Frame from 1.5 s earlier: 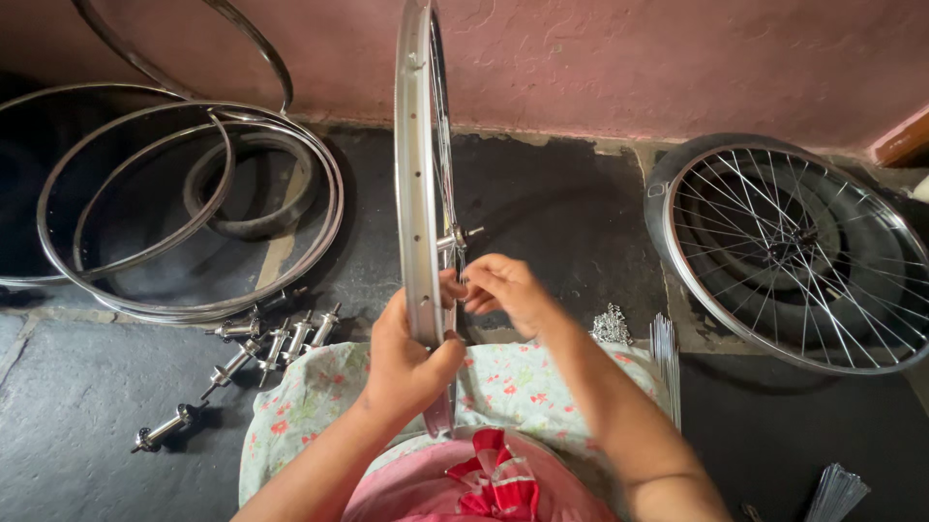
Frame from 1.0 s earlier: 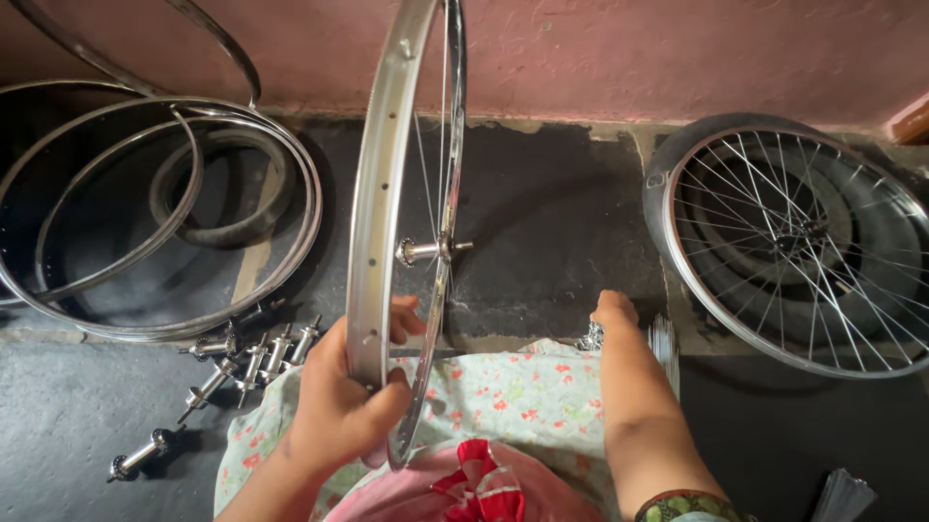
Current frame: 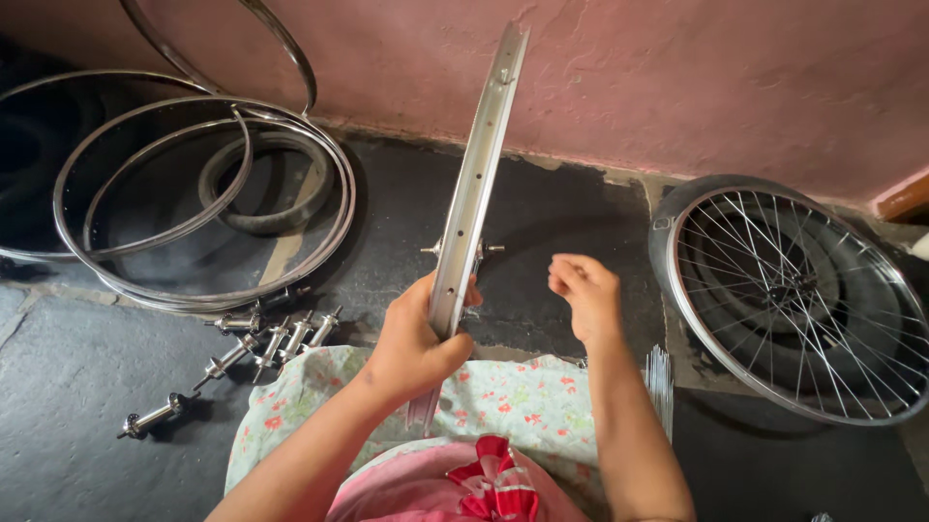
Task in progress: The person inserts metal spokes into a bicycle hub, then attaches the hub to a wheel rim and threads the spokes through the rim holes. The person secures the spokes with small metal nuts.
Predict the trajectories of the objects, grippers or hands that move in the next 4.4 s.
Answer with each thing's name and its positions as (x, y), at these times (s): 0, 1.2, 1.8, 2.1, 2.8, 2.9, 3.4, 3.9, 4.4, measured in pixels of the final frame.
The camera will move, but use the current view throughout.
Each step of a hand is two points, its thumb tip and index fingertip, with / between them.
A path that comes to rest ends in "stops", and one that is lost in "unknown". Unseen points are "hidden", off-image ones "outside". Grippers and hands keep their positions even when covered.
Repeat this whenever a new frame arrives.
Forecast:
silver wheel rim: (464, 229) (487, 241) (475, 238) (470, 236) (467, 235) (469, 235) (473, 237) (467, 236) (442, 231)
small metal spoke nut: (553, 261) hidden (441, 331) (437, 341) (435, 334) (443, 341) (447, 344) (438, 338) (416, 321)
left hand: (456, 332)/(467, 280) (472, 362)/(475, 311) (472, 355)/(467, 311) (467, 360)/(466, 312) (467, 359)/(466, 319) (464, 359)/(467, 316) (468, 364)/(468, 325) (452, 370)/(464, 322) (433, 358)/(435, 323)
right hand: (555, 262)/(556, 256) (457, 345)/(467, 325) (463, 334)/(477, 312) (435, 339)/(471, 316) (436, 342)/(439, 327) (431, 342)/(448, 330) (432, 355)/(458, 326) (523, 315)/(546, 291) (453, 265)/(472, 281)

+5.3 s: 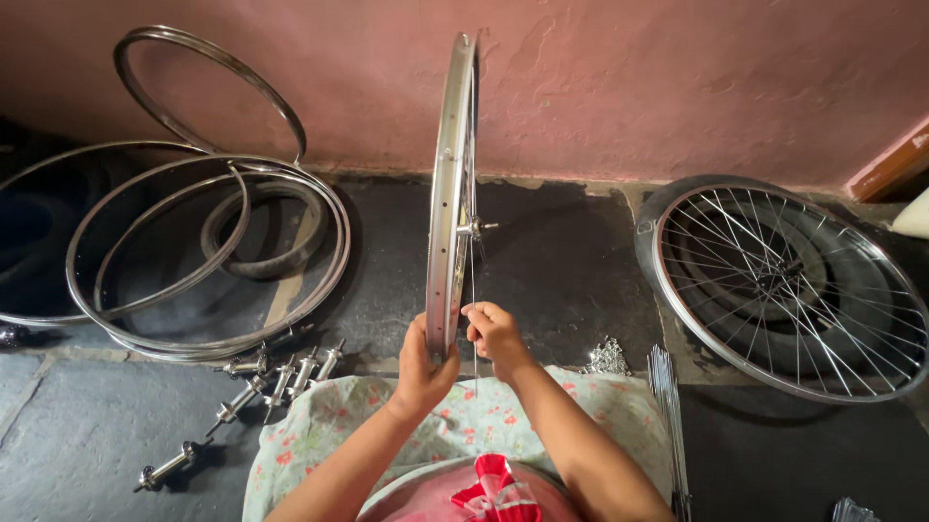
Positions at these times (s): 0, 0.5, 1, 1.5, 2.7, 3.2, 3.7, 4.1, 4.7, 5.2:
silver wheel rim: (451, 218) (449, 255) (446, 263) (451, 259) (460, 255) (471, 248) (469, 255) (478, 252) (474, 253) (462, 255)
silver bicycle hub: (464, 229) (476, 273) (455, 266) (449, 270) (471, 273) (469, 266) (468, 265) (465, 264) (455, 266) (435, 273)
thin metal spoke: (475, 307) (482, 294) (468, 286) (470, 289) (477, 297) hidden hidden hidden hidden hidden
small metal spoke nut: hidden hidden hidden hidden hidden hidden hidden hidden (500, 327) (450, 327)
left hand: (452, 346)/(443, 312) (456, 344)/(444, 295) (460, 361)/(443, 318) (463, 364)/(448, 320) (461, 371)/(469, 328) (464, 374)/(466, 339) (463, 370)/(467, 337) (470, 365)/(471, 331) (470, 359)/(464, 330) (469, 361)/(462, 317)
right hand: (471, 311)/(462, 311) (475, 302)/(472, 312) (462, 290)/(457, 291) (464, 300)/(459, 298) (488, 319)/(479, 326) (610, 351)/(622, 345) (598, 371)/(599, 353) (606, 356)/(609, 355) (506, 333)/(508, 319) (471, 327)/(451, 313)

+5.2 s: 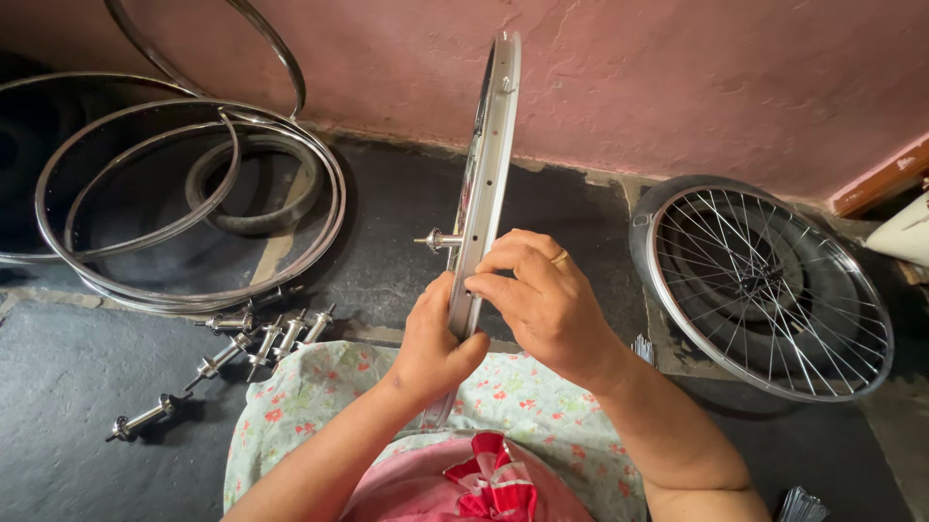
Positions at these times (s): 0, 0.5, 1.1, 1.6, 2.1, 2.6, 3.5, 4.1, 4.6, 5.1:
silver wheel rim: (478, 225) (477, 227) (478, 225) (481, 223) (475, 218) (468, 220) (445, 216) (461, 178) (462, 213) (492, 226)
silver bicycle hub: (449, 241) (447, 240) (448, 240) (457, 238) (456, 238) (465, 238) (460, 232) (477, 189) (482, 242) (491, 236)
thin metal spoke: hidden hidden hidden hidden hidden hidden (453, 253) (475, 268) (480, 283) (493, 271)
small metal spoke nut: (470, 293) (458, 299) (461, 303) (474, 304) (459, 303) (456, 302) (423, 298) hidden hidden hidden
left hand: (475, 331)/(472, 287) (478, 333)/(470, 292) (478, 333)/(473, 289) (479, 337)/(474, 298) (478, 333)/(468, 295) (470, 336)/(470, 296) (437, 329)/(441, 287) (446, 304)/(436, 277) (456, 334)/(447, 295) (464, 366)/(458, 299)
right hand: (489, 295)/(474, 278) (484, 319)/(466, 296) (460, 305)/(467, 291) (453, 316)/(480, 295) (460, 316)/(464, 293) (447, 306)/(464, 301) (447, 248)/(455, 260) (467, 283)/(457, 277) (499, 271)/(489, 274) (484, 270)/(473, 270)

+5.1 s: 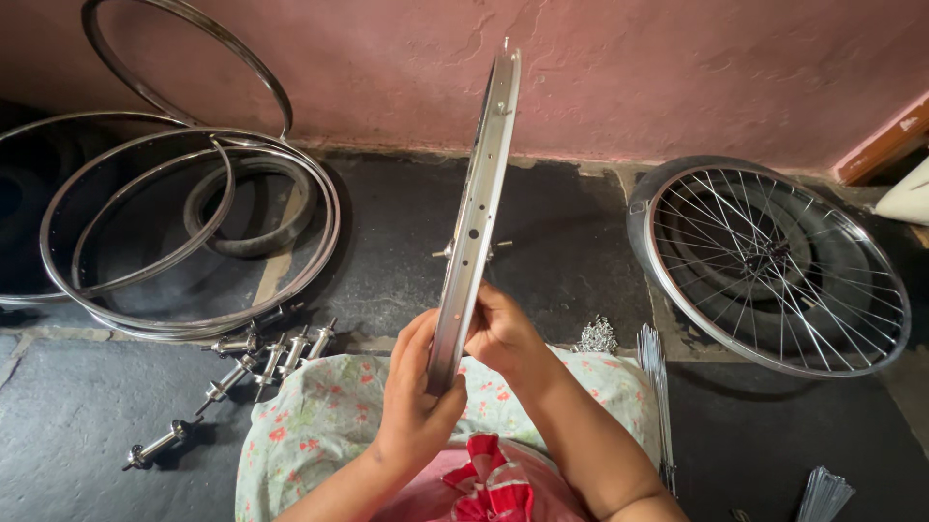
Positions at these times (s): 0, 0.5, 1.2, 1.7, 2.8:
silver wheel rim: (472, 239) (472, 243) (469, 234) (459, 228) (430, 230)
silver bicycle hub: (472, 249) (474, 257) (461, 253) (454, 241) (434, 240)
left hand: (457, 380)/(443, 316) (465, 393)/(452, 322) (458, 365)/(468, 307) (454, 359)/(461, 313) (440, 331)/(439, 277)
right hand: (475, 278)/(464, 279) (477, 284)/(466, 286) (487, 276)/(472, 291) (584, 337)/(594, 323) (509, 272)/(502, 267)

